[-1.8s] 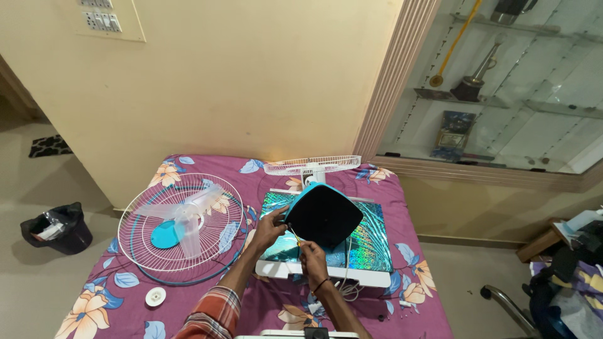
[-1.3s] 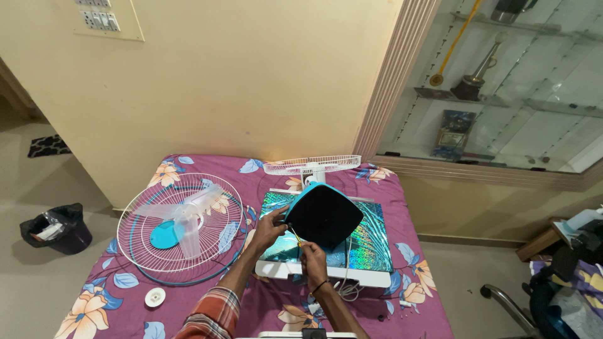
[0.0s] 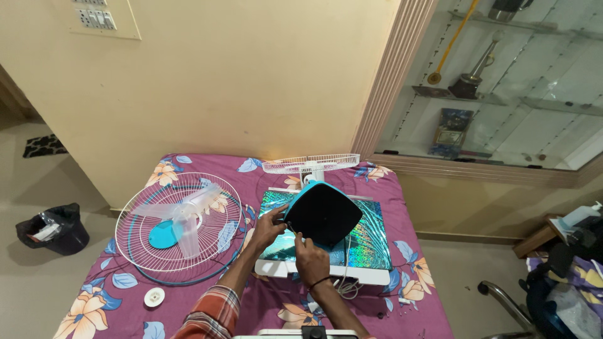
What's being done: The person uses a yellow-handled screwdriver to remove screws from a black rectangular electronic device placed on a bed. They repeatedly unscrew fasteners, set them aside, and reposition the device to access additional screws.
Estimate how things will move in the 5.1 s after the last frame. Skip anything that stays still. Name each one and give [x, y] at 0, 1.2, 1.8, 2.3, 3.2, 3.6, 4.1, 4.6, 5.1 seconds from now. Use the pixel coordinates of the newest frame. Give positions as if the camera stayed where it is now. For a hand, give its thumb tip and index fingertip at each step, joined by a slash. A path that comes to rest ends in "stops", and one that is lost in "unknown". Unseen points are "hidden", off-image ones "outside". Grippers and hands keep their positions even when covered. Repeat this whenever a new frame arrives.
yellow-handled screwdriver: [300, 238] [300, 247] [299, 241] [301, 240] [316, 253] [315, 252] [320, 257] stops
small black rubber foot: hidden hidden hidden hidden [261, 238] [267, 237] [281, 227] [287, 226] [287, 227]
left hand: [285, 227]/[288, 204] [277, 225]/[287, 204] [279, 225]/[287, 204] [279, 225]/[286, 204] [270, 235]/[272, 227] [275, 234]/[278, 226] [284, 227]/[282, 224] stops
right hand: [301, 246]/[299, 233] [304, 243]/[294, 245] [299, 239]/[296, 241] [305, 249]/[300, 234] [319, 257]/[316, 251] [317, 257]/[317, 251] [295, 226]/[295, 219] [290, 225]/[292, 220] [288, 228]/[290, 223]

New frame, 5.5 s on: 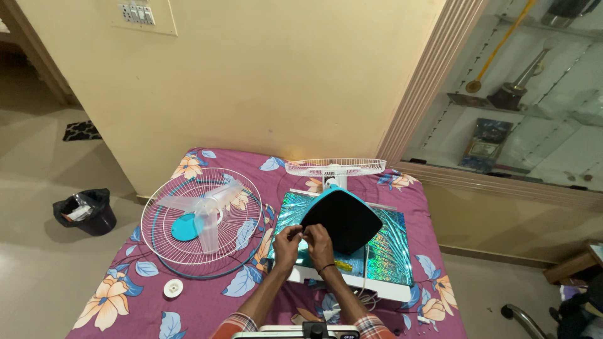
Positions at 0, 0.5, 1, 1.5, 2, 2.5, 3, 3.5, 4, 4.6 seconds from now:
small black rubber foot: [301, 233] [307, 235] [327, 235] [326, 232] [328, 233] [335, 245] [385, 284] [421, 316] [410, 331] hidden
small metal screw: hidden [318, 237] [329, 235] [328, 234] [330, 233] [364, 262] [413, 303] [442, 334] outside outside
left hand: [301, 233]/[300, 227] [308, 237]/[307, 229] [327, 242]/[326, 233] [325, 236]/[326, 231] [324, 235]/[328, 229] [336, 247]/[339, 241] [387, 284]/[387, 281] [424, 316]/[422, 312] [410, 327]/[410, 324] [412, 334]/[410, 331]
right hand: [303, 235]/[307, 232] [319, 239]/[321, 237] [329, 237]/[332, 231] [331, 238]/[330, 233] [329, 237]/[330, 234] [366, 266]/[364, 259] [411, 309]/[418, 299] [441, 338]/[442, 334] outside outside

